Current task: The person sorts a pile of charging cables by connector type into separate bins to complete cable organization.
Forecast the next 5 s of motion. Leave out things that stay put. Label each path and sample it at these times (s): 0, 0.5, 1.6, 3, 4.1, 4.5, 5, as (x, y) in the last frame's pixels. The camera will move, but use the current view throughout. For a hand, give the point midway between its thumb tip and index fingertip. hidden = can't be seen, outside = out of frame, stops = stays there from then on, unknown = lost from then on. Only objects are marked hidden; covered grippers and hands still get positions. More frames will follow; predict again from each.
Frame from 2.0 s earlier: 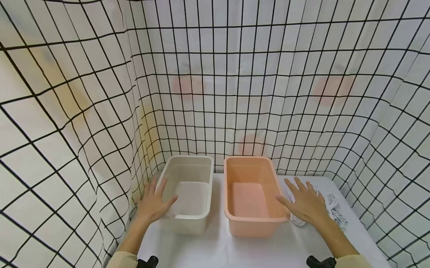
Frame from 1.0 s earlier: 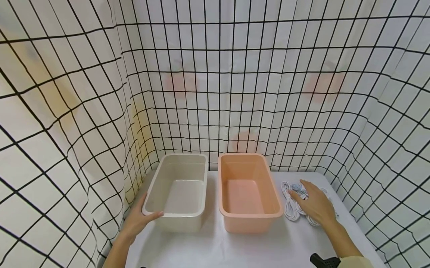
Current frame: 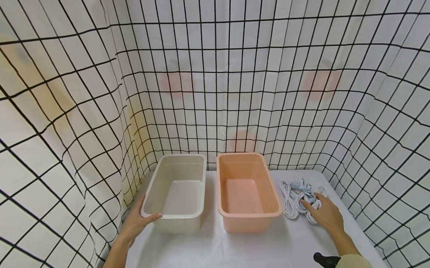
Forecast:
small coiled light blue cable: (309, 197) (309, 201) (309, 200) (312, 193) (278, 167) (262, 161) (239, 158)
right hand: (312, 197) (310, 202) (312, 205) (317, 193) (289, 167) (272, 162) (249, 158)

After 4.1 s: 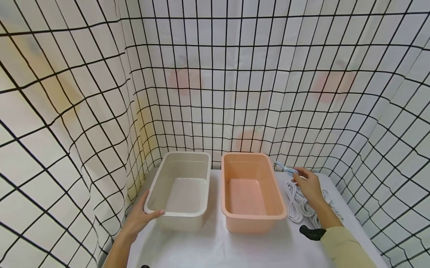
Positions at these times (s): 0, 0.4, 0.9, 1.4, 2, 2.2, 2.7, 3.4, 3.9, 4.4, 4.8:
small coiled light blue cable: (286, 169) (269, 162) (246, 158) (227, 158) (203, 157) (198, 156) (191, 195) stops
right hand: (296, 170) (279, 163) (255, 159) (235, 157) (212, 156) (207, 155) (206, 156) (207, 159) (214, 157) (223, 158) (231, 159)

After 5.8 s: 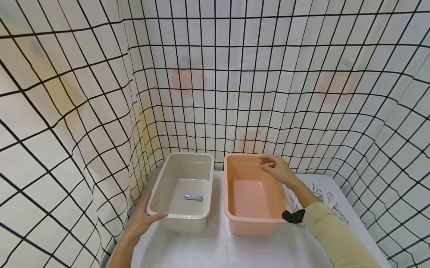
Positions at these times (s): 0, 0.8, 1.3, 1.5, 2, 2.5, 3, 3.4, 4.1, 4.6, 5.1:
small coiled light blue cable: (307, 191) (307, 191) (307, 191) (307, 191) (307, 191) (307, 191) (307, 191) (313, 188) (312, 187) (310, 179) (305, 169)
right hand: (261, 161) (276, 163) (286, 166) (290, 167) (302, 174) (318, 185) (320, 192) (320, 195) (323, 190) (320, 180) (314, 171)

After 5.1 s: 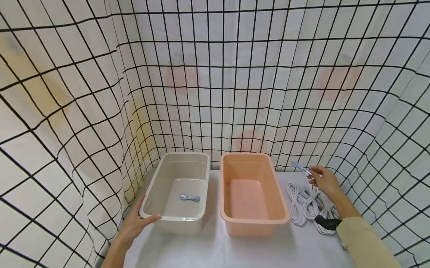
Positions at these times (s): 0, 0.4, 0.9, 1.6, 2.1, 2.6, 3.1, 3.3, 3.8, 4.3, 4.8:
small coiled light blue cable: (302, 169) (294, 164) (282, 161) (246, 156) (222, 156) (213, 160) (200, 161) (194, 159) (194, 190) stops
right hand: (313, 170) (304, 164) (292, 160) (257, 155) (232, 154) (222, 158) (209, 159) (204, 156) (209, 157) (215, 160) (224, 160)

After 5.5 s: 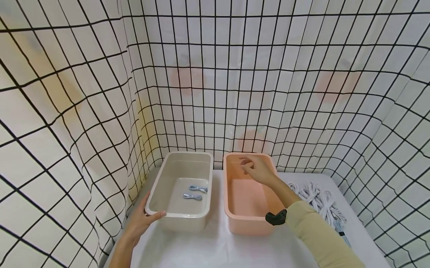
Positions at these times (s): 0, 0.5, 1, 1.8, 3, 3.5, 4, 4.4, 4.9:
right hand: (242, 161) (255, 164) (265, 162) (285, 168) (316, 187) (331, 200) (338, 218) (344, 236) (347, 237)

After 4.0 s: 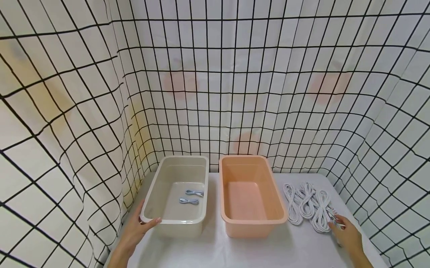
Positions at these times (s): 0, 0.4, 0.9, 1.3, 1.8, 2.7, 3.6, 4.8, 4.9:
blue cable with black strap: (337, 236) (338, 235) (341, 235) (341, 227) (325, 207) (296, 182) (263, 169) (208, 163) (204, 163)
right hand: (334, 218) (340, 235) (343, 237) (341, 224) (325, 205) (295, 180) (262, 169) (210, 163) (204, 163)

